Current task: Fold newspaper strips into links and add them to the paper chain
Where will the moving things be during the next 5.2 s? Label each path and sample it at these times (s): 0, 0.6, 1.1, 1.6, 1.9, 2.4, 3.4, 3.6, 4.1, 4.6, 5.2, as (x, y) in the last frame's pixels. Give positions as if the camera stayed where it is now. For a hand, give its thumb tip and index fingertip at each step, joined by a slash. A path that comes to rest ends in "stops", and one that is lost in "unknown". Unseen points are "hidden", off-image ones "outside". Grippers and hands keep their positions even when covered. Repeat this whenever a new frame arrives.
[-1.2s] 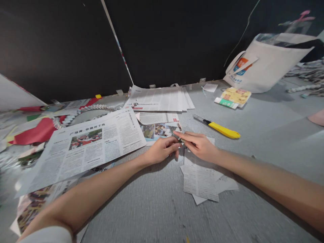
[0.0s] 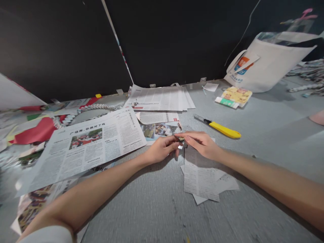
right hand: (185, 138)/(175, 137) (182, 142)/(183, 141) (181, 143)/(181, 142) (181, 143)/(182, 142) (181, 141)/(182, 140) (180, 142)/(184, 148) (182, 142)/(186, 146) (182, 142)/(185, 146) (182, 142)/(185, 146) (182, 142)/(191, 147) (182, 143)/(191, 150)

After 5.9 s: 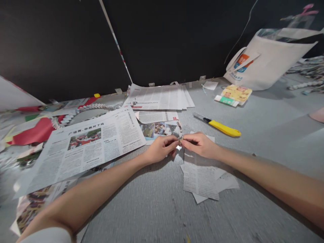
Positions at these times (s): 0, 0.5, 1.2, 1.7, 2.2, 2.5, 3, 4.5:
left hand: (180, 142)/(178, 150) (180, 143)/(179, 150) (179, 140)/(177, 148) (180, 142)/(175, 148) (179, 142)/(175, 148) (179, 141)/(174, 147) (180, 143)/(174, 149) (176, 140)/(177, 138)
right hand: (181, 142)/(191, 149) (181, 143)/(192, 148) (182, 142)/(191, 147) (182, 143)/(180, 141) (183, 141)/(181, 141) (183, 139)/(181, 141) (182, 141)/(186, 144) (182, 145)/(173, 142)

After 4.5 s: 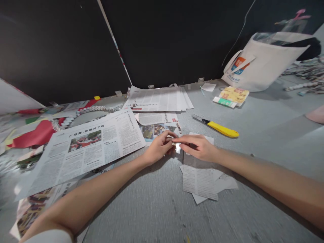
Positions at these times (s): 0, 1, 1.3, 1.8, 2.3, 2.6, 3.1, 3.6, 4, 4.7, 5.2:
short zigzag newspaper chain: (178, 132) (175, 137) (176, 138) (175, 136) (175, 136) (175, 136) (175, 137) (174, 138) (174, 138) (172, 136) (173, 135)
folded newspaper strip link: (175, 141) (178, 140) (179, 142) (178, 149) (178, 150) (178, 150) (177, 150) (177, 149) (175, 146) (175, 145) (178, 146)
left hand: (175, 141)/(176, 140) (175, 138)/(177, 137) (176, 139)/(178, 138) (174, 152)/(178, 148) (176, 151)/(178, 148) (177, 149)/(179, 147) (168, 140)/(169, 132) (174, 142)/(172, 136) (172, 143)/(174, 137) (171, 139)/(172, 135) (175, 139)/(173, 131)
right hand: (181, 146)/(172, 143) (178, 144)/(176, 140) (179, 146)/(179, 143) (178, 155)/(182, 158) (178, 156)/(182, 158) (179, 153)/(184, 158) (178, 153)/(185, 158) (178, 152)/(184, 157) (179, 151)/(173, 151) (180, 148)/(173, 146) (180, 149)/(178, 148)

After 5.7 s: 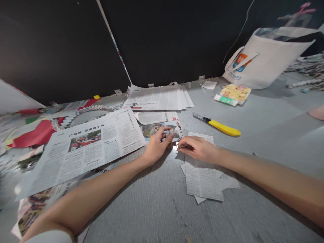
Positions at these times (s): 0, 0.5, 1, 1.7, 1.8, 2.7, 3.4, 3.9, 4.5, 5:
left hand: (174, 134)/(172, 131) (175, 134)/(172, 131) (175, 137)/(177, 133) (177, 139)/(175, 134) (177, 139)/(174, 134) (172, 141)/(174, 136) (175, 140)/(176, 135) stops
right hand: (179, 150)/(179, 149) (179, 154)/(181, 153) (183, 144)/(177, 146) (183, 143)/(178, 145) (183, 143)/(178, 145) (182, 147)/(178, 150) (182, 146)/(178, 146) (182, 148)/(178, 148) (182, 147)/(178, 147) (182, 144)/(178, 145)

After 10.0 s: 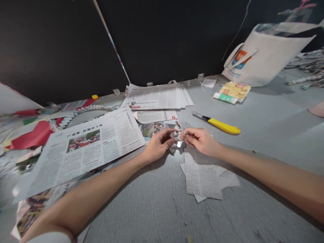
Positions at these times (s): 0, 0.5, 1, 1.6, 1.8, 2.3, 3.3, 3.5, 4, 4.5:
folded newspaper strip link: (184, 137) (184, 136) (184, 134) (182, 134) (182, 134) (183, 133) (185, 135) (185, 135) (184, 134) (184, 130)
left hand: (176, 139)/(178, 133) (177, 139)/(178, 132) (177, 138)/(176, 131) (178, 140)/(177, 135) (178, 140)/(177, 135) (178, 141)/(177, 137) (179, 141)/(175, 136) (179, 142)/(176, 137) (181, 144)/(176, 141) (177, 136)/(171, 134)
right hand: (182, 135)/(183, 141) (185, 133)/(183, 139) (186, 132)/(182, 136) (180, 138)/(180, 136) (180, 138)/(180, 137) (180, 138)/(181, 137) (181, 139)/(179, 137) (180, 139)/(179, 138) (180, 140)/(180, 139) (180, 135)/(180, 134)

